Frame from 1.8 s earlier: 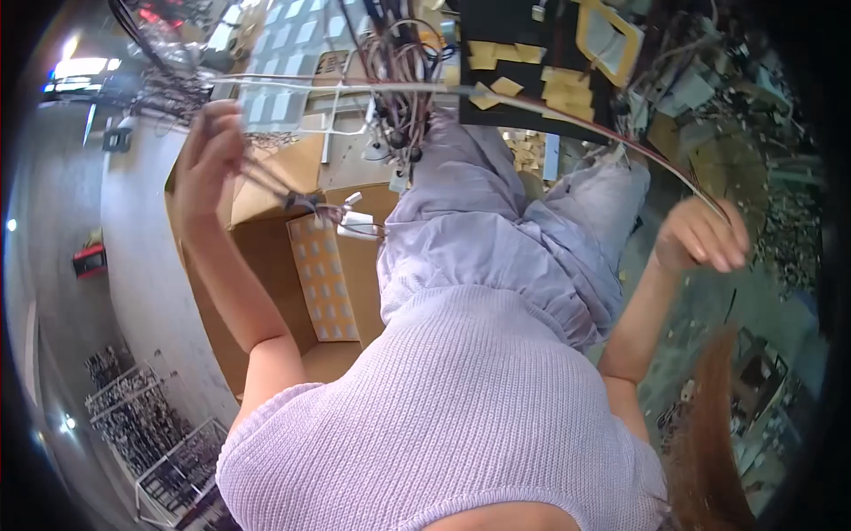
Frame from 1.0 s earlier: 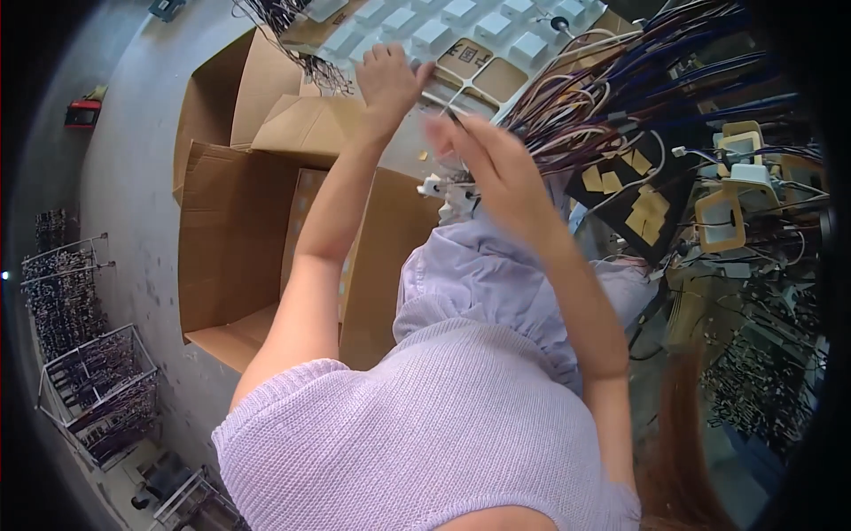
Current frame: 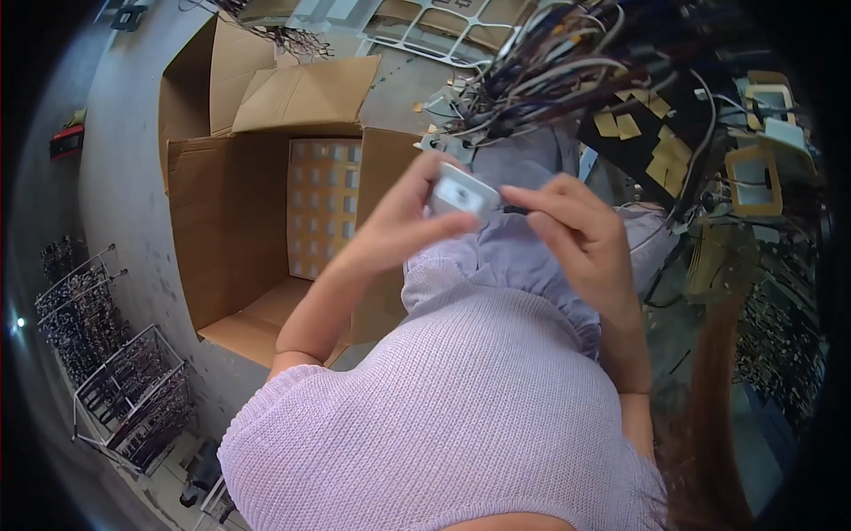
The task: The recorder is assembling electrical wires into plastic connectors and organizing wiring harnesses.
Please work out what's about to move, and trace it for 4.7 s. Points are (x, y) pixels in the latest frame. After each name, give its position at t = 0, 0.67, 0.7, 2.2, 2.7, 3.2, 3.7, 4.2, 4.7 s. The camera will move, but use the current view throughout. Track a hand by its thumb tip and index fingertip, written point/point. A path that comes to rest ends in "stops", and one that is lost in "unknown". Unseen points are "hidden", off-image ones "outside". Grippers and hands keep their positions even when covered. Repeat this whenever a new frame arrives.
red and white wire harness: (658, 232) (686, 261) (685, 260) (669, 238) (672, 162) (649, 228) (639, 248) (644, 274) (644, 279)
white plastic cover with yellow rim: (463, 194) (562, 204) (562, 202) (581, 231) (586, 216) hidden hidden hidden hidden
left hand: (471, 215)/(465, 174) (556, 234)/(572, 209) (556, 234)/(574, 211) (571, 230)/(589, 212) (554, 213)/(563, 208) (602, 233)/(613, 214) (603, 237)/(610, 229) (595, 163)/(647, 248) (618, 191)/(652, 262)
right hand: (536, 217)/(519, 191) (600, 250)/(611, 244) (601, 250)/(611, 244) (609, 238)/(616, 228) (574, 259)/(621, 201) (618, 249)/(618, 251) (622, 251)/(622, 250) (624, 270)/(632, 269) (629, 272)/(635, 272)

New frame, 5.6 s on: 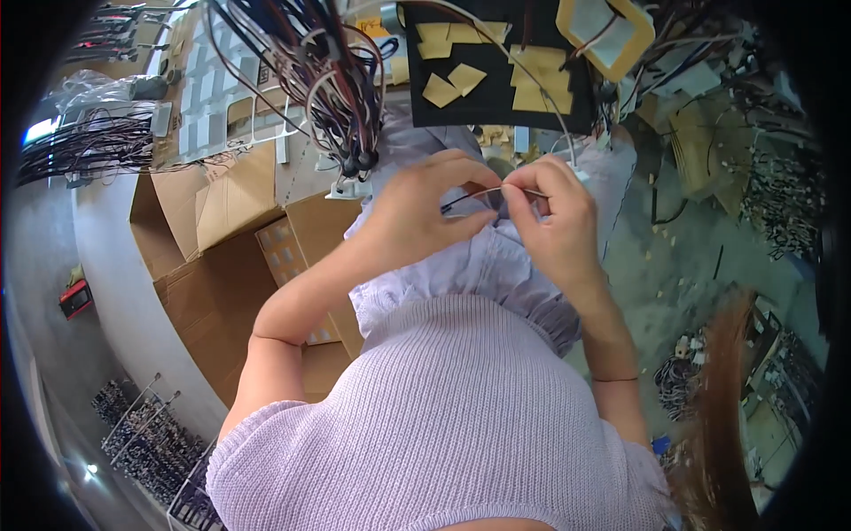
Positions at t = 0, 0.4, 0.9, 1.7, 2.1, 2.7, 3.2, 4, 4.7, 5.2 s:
red and white wire harness: (525, 190) (497, 115) (505, 77) (529, 143) (573, 176) (501, 224) (524, 181) (522, 180) (513, 193) (473, 190)
white plastic cover with yellow rim: (574, 175) (554, 136) (556, 80) (539, 161) (532, 174) (520, 195) (535, 203) (533, 203) (553, 172) (508, 217)
black foam pad with yellow backing: hidden (489, 31) (487, 33) (547, 128) (529, 257) (530, 252) (506, 243) (504, 191) (499, 202) (419, 296)
left hand: (484, 222)/(499, 185) (468, 109)/(470, 101) (477, 72)/(477, 66) (480, 231)/(502, 200) (506, 291)/(527, 260) (476, 226)/(477, 222) (486, 242)/(480, 245) (487, 204)/(479, 169) (475, 202)/(487, 186) (490, 206)/(519, 189)
right hand: (513, 192)/(520, 186) (545, 54)/(527, 52) (488, 21)/(486, 7) (562, 123)/(575, 115) (553, 232)/(533, 227) (559, 263)/(563, 253) (532, 258)/(524, 245) (507, 215)/(528, 196) (489, 211)/(488, 172) (410, 309)/(433, 279)

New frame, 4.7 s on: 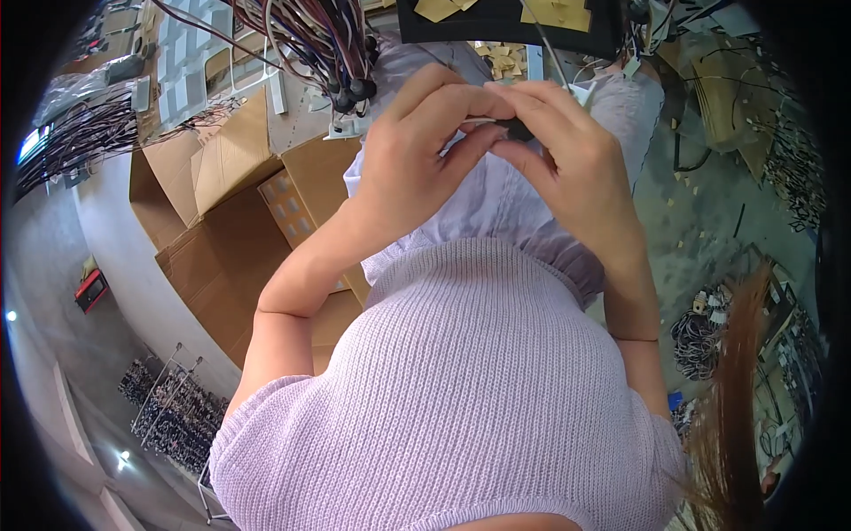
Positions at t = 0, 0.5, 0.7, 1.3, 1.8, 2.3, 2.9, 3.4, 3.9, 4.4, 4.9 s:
red and white wire harness: (532, 119) (485, 116) (475, 170) (546, 177) (594, 239) (574, 223) (595, 258) (604, 228) (519, 268) (553, 271) (552, 250)
white plastic cover with yellow rim: (580, 97) (527, 149) (468, 195) (478, 272) (479, 282) (489, 297) (484, 295) (493, 298) (492, 314) (488, 309) (492, 285)
black foam pad with yellow backing: (516, 129) (425, 241) (391, 240) hidden hidden hidden hidden hidden hidden hidden hidden
left hand: (488, 131)/(500, 111) (505, 135)/(538, 118) (491, 160)/(518, 147) (497, 283)/(518, 256) (499, 297)/(522, 268) (501, 315)/(520, 286) (493, 320)/(518, 287) (491, 331)/(516, 295) (492, 337)/(520, 303) (490, 333)/(520, 300) (501, 306)/(516, 260)
right hand: (504, 141)/(501, 96) (415, 257)/(441, 221) (468, 204)/(480, 127) (598, 160)/(560, 142) (512, 250)/(523, 244) (521, 247)/(523, 247) (542, 259)/(543, 264) (533, 297)/(533, 276) (532, 314)/(538, 315) (539, 289)/(529, 276) (520, 272)/(527, 258)

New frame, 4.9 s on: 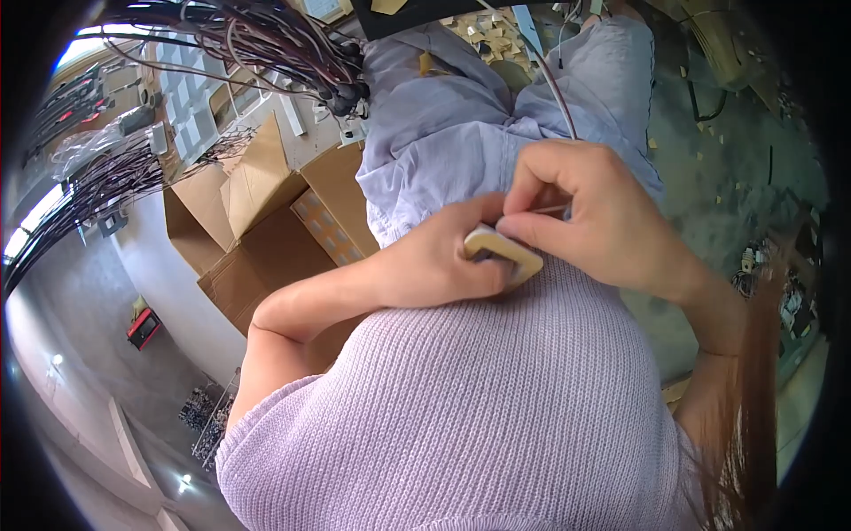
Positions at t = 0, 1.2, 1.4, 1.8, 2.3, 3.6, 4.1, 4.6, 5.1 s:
red and white wire harness: (556, 206) (469, 48) (454, 53) (463, 57) (424, 51) (468, 73) (553, 34) (563, 60) outside
white plastic cover with yellow rim: (503, 255) (487, 122) (471, 122) (475, 108) (456, 69) (480, 88) (519, 100) (519, 129) (490, 97)
black foam pad with yellow backing: hidden hidden hidden hidden (515, 129) hidden hidden hidden (528, 167)
left hand: (512, 274)/(527, 226) (400, 82)/(484, 76) (501, 122)/(462, 88) (469, 101)/(469, 84) (409, 38)/(427, 34) (470, 58)/(473, 35) (516, 107)/(499, 48) (519, 134)/(525, 73) (480, 66)/(493, 51)
right hand: (521, 233)/(528, 218) (479, 134)/(493, 109) (476, 135)/(490, 124) (488, 144)/(500, 136) (510, 150)/(533, 134) (509, 169)/(508, 156) (517, 175)/(510, 144) (525, 203)/(517, 179) (537, 172)/(504, 119)

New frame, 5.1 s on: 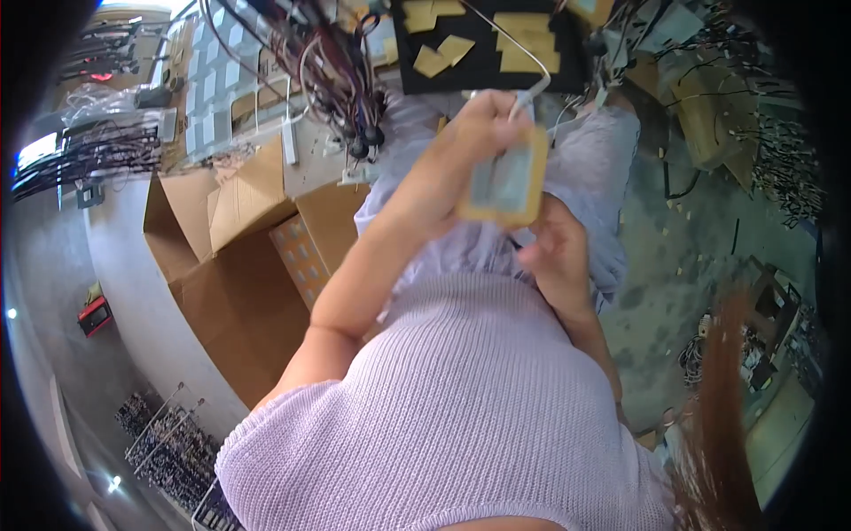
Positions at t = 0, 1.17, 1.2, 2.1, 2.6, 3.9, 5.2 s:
red and white wire harness: (532, 90) outside outside hidden hidden hidden hidden
red and white wire harness: hidden hidden hidden (618, 137) (574, 140) (502, 44) (609, 134)
white plastic cover with yellow rim: hidden hidden hidden hidden hidden (260, 58) (407, 162)
left hand: (505, 149)/(515, 136) (446, 148)/(413, 83) (496, 162)/(473, 81) (504, 191)/(515, 206) (259, 130)/(244, 124) (270, 46)/(262, 56) (365, 142)/(405, 140)
right hand: (532, 242)/(508, 193) (587, 13)/(612, 14) (600, 32)/(624, 32) unknown

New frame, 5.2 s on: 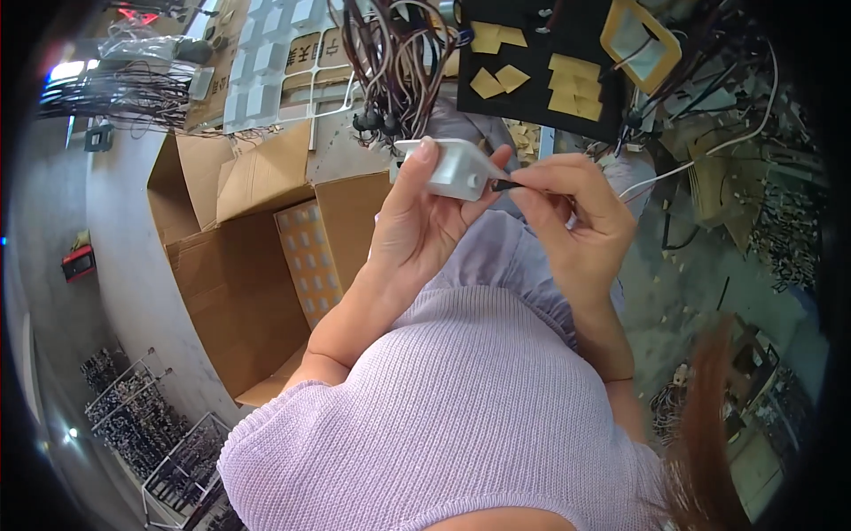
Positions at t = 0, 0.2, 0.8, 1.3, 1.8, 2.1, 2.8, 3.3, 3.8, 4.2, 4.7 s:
red and white wire harness: (645, 183) (644, 179) hidden hidden hidden (641, 200) (611, 198) (611, 203) (619, 220) (614, 217) (594, 186)
white plastic cover with yellow rim: (455, 169) (472, 166) (496, 166) (535, 212) (554, 224) (545, 231) (578, 232) (608, 233) (615, 234) (621, 234) (628, 234)
left hand: (420, 140)/(455, 147) (441, 136)/(476, 146) (468, 160)/(483, 149) (526, 198)/(536, 210) (551, 239)/(548, 238) (537, 224)/(545, 214) (554, 183)/(566, 168) (562, 164)/(582, 178) (508, 111)/(618, 196) (537, 128)/(619, 197) (537, 165)/(600, 184)
right hand: (518, 196)/(527, 177) (518, 193)/(526, 180) (540, 184)/(545, 181) (565, 191)/(559, 171) (568, 232)/(579, 229) (538, 243)/(546, 184) (594, 200)/(596, 202) (598, 208)/(600, 208) (589, 214)/(595, 215) (585, 209)/(592, 212) (625, 201)/(628, 197)

